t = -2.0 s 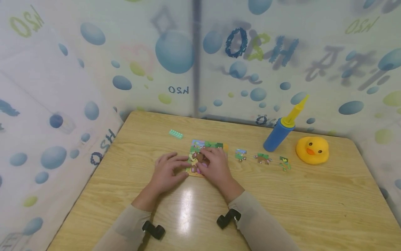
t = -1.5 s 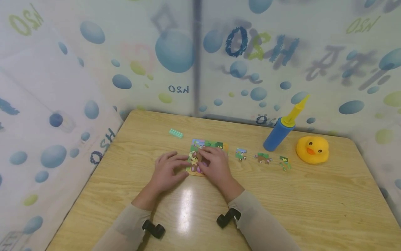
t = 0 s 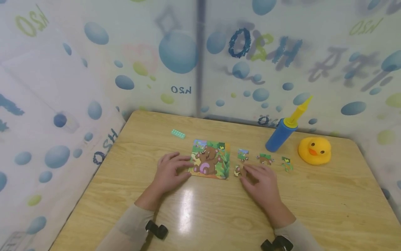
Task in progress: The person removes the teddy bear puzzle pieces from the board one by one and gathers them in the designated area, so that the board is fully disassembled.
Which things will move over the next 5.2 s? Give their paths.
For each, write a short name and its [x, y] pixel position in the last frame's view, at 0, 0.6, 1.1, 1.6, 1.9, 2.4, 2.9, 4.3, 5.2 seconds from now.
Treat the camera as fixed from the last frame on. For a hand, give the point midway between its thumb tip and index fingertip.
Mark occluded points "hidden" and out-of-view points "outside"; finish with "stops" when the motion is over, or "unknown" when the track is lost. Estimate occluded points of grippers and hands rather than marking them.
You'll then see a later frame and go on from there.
right hand: [238, 172] [241, 174] [241, 174] [233, 169] [217, 163] [202, 157] [201, 154] [202, 154] [205, 154]

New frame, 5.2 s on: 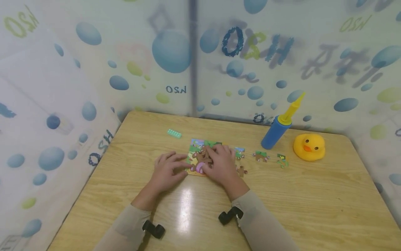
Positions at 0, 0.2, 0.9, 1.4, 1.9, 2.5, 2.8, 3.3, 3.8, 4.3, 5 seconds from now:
brown cross-shaped puzzle piece with bear chest: [206, 156] [206, 156] [206, 156] [206, 155] [214, 159] [243, 166] [258, 172] [261, 174] stops
right hand: [201, 153] [201, 154] [205, 155] [204, 155] [212, 161] [242, 170] [256, 173] [259, 176] [260, 175] [230, 175] [213, 161]

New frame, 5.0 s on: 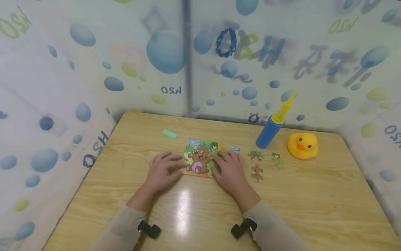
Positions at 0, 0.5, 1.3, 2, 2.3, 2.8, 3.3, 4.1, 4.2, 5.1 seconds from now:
green and brown puzzle piece with bear paw: [213, 158] [213, 157] [213, 156] [213, 155] [214, 155] [213, 157] [232, 166] [274, 174] stops
right hand: [208, 161] [208, 161] [208, 158] [210, 156] [211, 157] [211, 159] [229, 166] [274, 176] [273, 177] [276, 177]

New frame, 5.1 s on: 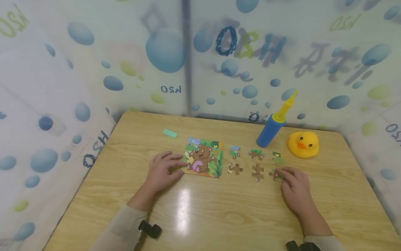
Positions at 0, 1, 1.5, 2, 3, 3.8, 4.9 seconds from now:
right hand: [277, 176] [220, 175] [196, 172] [186, 160] [185, 162] [184, 163] [189, 171]

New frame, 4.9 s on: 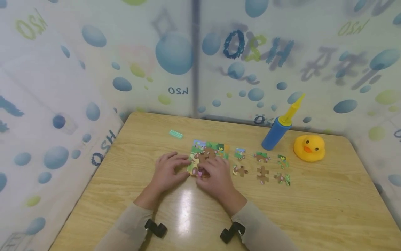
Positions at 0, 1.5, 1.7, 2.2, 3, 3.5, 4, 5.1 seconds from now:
yellow corner puzzle piece with bear foot: [197, 171] [237, 188] [238, 189] [238, 189] hidden hidden hidden hidden
right hand: [194, 172] [236, 191] [237, 193] [236, 194] [223, 185] [207, 172] [203, 170] [203, 170]

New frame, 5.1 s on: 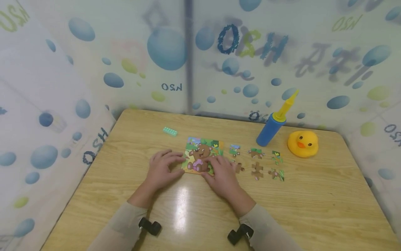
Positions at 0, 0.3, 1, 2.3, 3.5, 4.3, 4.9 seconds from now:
brown and pink puzzle piece with bear belly: [202, 166] [202, 166] [206, 168] [243, 184] [258, 187] [261, 190] [261, 190]
right hand: [198, 167] [198, 167] [199, 171] [240, 186] [248, 180] [212, 169] [210, 166]

